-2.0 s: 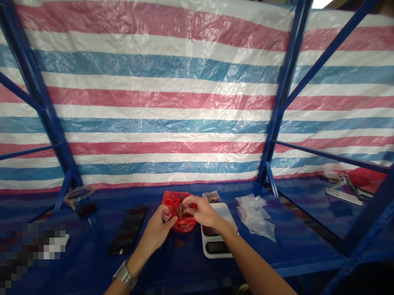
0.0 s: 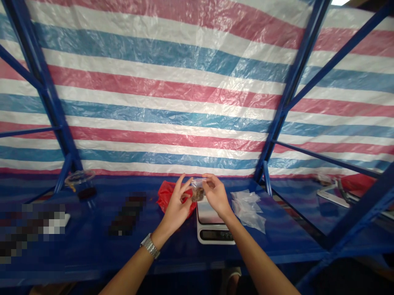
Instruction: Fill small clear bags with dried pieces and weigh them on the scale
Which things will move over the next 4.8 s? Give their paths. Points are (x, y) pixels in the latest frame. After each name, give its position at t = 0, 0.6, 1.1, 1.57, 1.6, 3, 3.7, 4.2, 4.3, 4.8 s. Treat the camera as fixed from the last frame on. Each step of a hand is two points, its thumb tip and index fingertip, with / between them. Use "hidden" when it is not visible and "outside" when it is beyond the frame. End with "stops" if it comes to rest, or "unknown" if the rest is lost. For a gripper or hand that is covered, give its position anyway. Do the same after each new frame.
small clear zip bag of dried pieces: (198, 191) (216, 208) (216, 208) (216, 208) (216, 208) (216, 208) (214, 207) (178, 195) (174, 195) (173, 200)
left hand: (191, 197)/(185, 174) (185, 192)/(189, 184) (188, 191)/(196, 191) (176, 195)/(179, 197) (174, 197)/(178, 198) (183, 201)/(191, 206) (178, 186)/(184, 191) (176, 203)/(179, 182) (172, 204)/(176, 187) (170, 202)/(175, 194)
right hand: (203, 181)/(202, 177) (224, 184)/(221, 183) (229, 186)/(224, 187) (204, 195)/(201, 196) (199, 198)/(196, 198) (213, 192)/(211, 193) (213, 206)/(214, 194) (185, 196)/(178, 184) (180, 196)/(173, 185) (179, 197)/(171, 190)

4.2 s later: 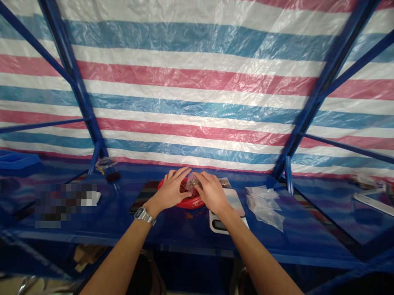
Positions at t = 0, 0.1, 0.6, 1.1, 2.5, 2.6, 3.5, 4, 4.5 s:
small clear zip bag of dried pieces: (191, 184) (187, 184) (186, 188) (189, 187) (184, 190) (184, 189) (222, 188) (228, 202) (228, 202)
left hand: (189, 191)/(193, 171) (185, 192)/(190, 176) (184, 189)/(188, 182) (189, 186)/(192, 182) (187, 190)/(187, 185) (186, 190)/(187, 184) (201, 179)/(206, 178) (195, 178)/(199, 181) (188, 181)/(191, 184)
right hand: (198, 185)/(192, 173) (194, 185)/(187, 174) (192, 186)/(185, 178) (195, 187)/(189, 176) (187, 187)/(183, 176) (188, 185)/(185, 173) (224, 176)/(222, 177) (242, 175)/(236, 174) (259, 181)/(253, 180)

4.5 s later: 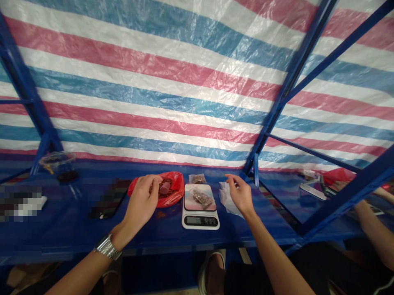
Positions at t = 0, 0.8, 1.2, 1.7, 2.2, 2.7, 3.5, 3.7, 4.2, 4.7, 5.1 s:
small clear zip bag of dried pieces: (201, 198) (201, 198) (201, 197) (198, 190) (153, 207) (151, 222) (166, 196) (166, 196) (153, 190) (173, 188) (193, 197)
small clear plastic scoop cup: (165, 188) (165, 188) (165, 188) (165, 188) (165, 188) (167, 189) (172, 191) (171, 190) (168, 173) (166, 181) (164, 187)
left hand: (159, 179)/(163, 182) (165, 183)/(168, 187) (180, 196)/(183, 201) (188, 199)/(189, 197) (165, 195)/(167, 200) (159, 206)/(162, 211) (175, 190)/(177, 187) (175, 189)/(177, 186) (160, 186)/(158, 181) (177, 190)/(176, 181) (199, 200)/(201, 195)
right hand: (230, 177)/(225, 176) (215, 185)/(210, 186) (204, 192)/(203, 188) (196, 191)/(196, 187) (172, 186)/(162, 184) (160, 190)/(155, 191) (178, 188)/(162, 183) (179, 188)/(162, 183) (165, 177)/(157, 167) (182, 181)/(178, 183) (202, 188)/(201, 190)

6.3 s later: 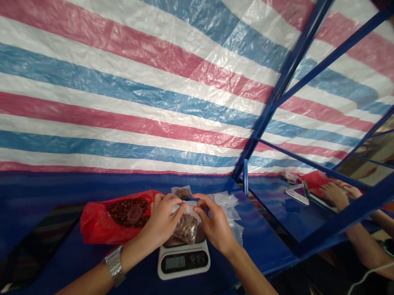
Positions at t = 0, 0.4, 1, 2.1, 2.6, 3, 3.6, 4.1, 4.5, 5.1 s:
small clear zip bag of dried pieces: (186, 225) (183, 221) (185, 223) (187, 221) (186, 226) (185, 226) (186, 228) (186, 228) (186, 228) (181, 217)
left hand: (184, 203)/(185, 205) (182, 202)/(183, 205) (183, 204)/(183, 205) (183, 203)/(183, 203) (185, 207)/(184, 206) (174, 205)/(172, 199) (150, 232)/(158, 226) (148, 232)/(157, 226) (147, 231)/(157, 227) (163, 237)/(165, 231)
right hand: (196, 206)/(192, 196) (196, 207)/(193, 192) (193, 204)/(191, 193) (192, 204)/(190, 191) (189, 208)/(187, 194) (193, 209)/(188, 194) (206, 197)/(204, 192) (210, 203)/(206, 199) (202, 209)/(200, 210) (178, 220)/(181, 203)

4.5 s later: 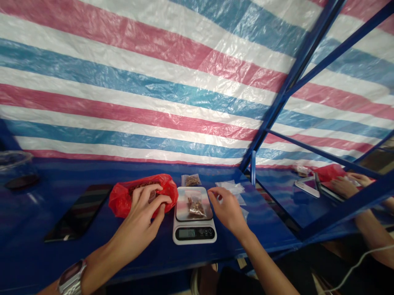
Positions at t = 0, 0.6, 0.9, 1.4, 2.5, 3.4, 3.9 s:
small clear zip bag of dried pieces: (195, 206) (191, 198) (166, 197) (144, 196) (153, 190) (197, 202) (197, 202)
left hand: (164, 205)/(171, 204) (177, 210)/(178, 207) (164, 204)/(167, 194) (146, 205)/(153, 197) (154, 206)/(153, 181) (169, 202)/(168, 188) (173, 205)/(174, 192)
right hand: (210, 193)/(207, 194) (189, 200)/(191, 187) (169, 203)/(168, 180) (151, 201)/(141, 185) (161, 187)/(161, 188) (222, 188)/(221, 183) (216, 190)/(214, 185)

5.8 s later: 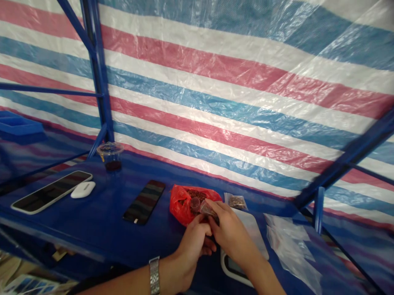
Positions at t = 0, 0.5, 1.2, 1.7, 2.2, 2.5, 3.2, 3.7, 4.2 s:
small clear zip bag of dried pieces: (208, 210) (214, 211) (250, 220) (254, 234) (261, 241) (261, 241) (261, 241) (255, 231) (203, 221)
left hand: (213, 235)/(217, 221) (214, 232)/(217, 221) (232, 230)/(225, 202) (252, 230)/(249, 215) (227, 217)/(227, 205) (218, 213)/(218, 202) (216, 210)/(215, 201) (237, 244)/(235, 237) (209, 219)/(206, 213)
right hand: (215, 217)/(203, 201) (216, 216)/(206, 201) (254, 214)/(252, 201) (254, 224)/(249, 207) (265, 216)/(266, 204) (293, 221)/(287, 215) (287, 220)/(278, 216) (245, 224)/(247, 223) (218, 204)/(210, 200)

